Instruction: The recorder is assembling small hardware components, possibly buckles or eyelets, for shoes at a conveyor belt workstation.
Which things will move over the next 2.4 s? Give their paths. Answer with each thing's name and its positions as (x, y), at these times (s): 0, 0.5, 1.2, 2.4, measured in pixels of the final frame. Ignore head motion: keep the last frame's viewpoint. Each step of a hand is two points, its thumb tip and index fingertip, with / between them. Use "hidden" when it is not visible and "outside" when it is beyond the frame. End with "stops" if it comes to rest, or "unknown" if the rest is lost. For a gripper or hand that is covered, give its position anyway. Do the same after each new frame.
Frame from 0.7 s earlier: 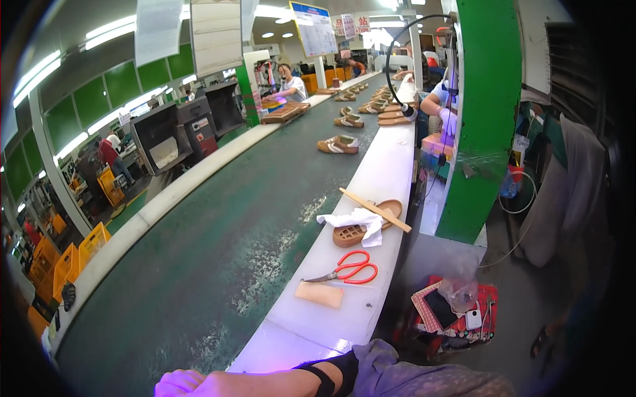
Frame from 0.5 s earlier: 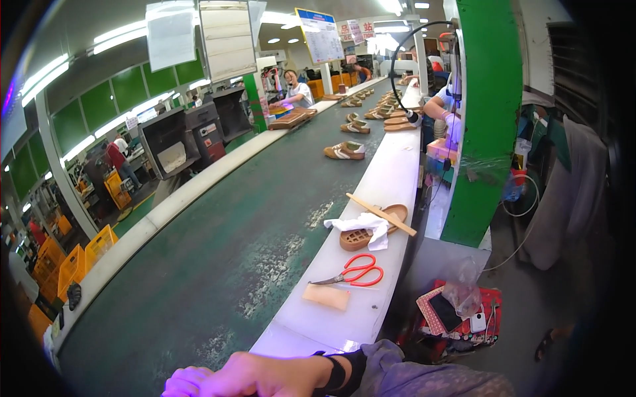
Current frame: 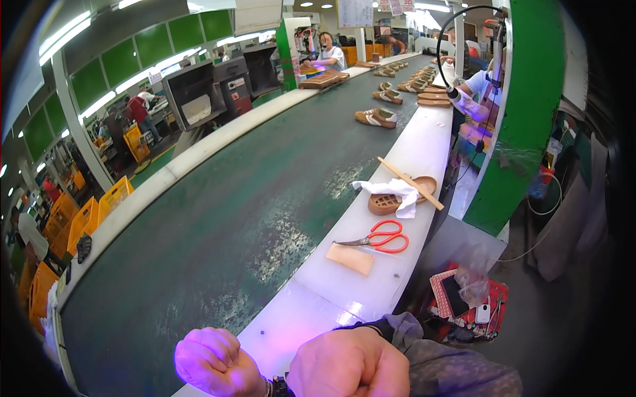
left hand: (192, 356)/(216, 368) (178, 362)/(214, 373) (180, 363)/(216, 372) (191, 357)/(218, 371)

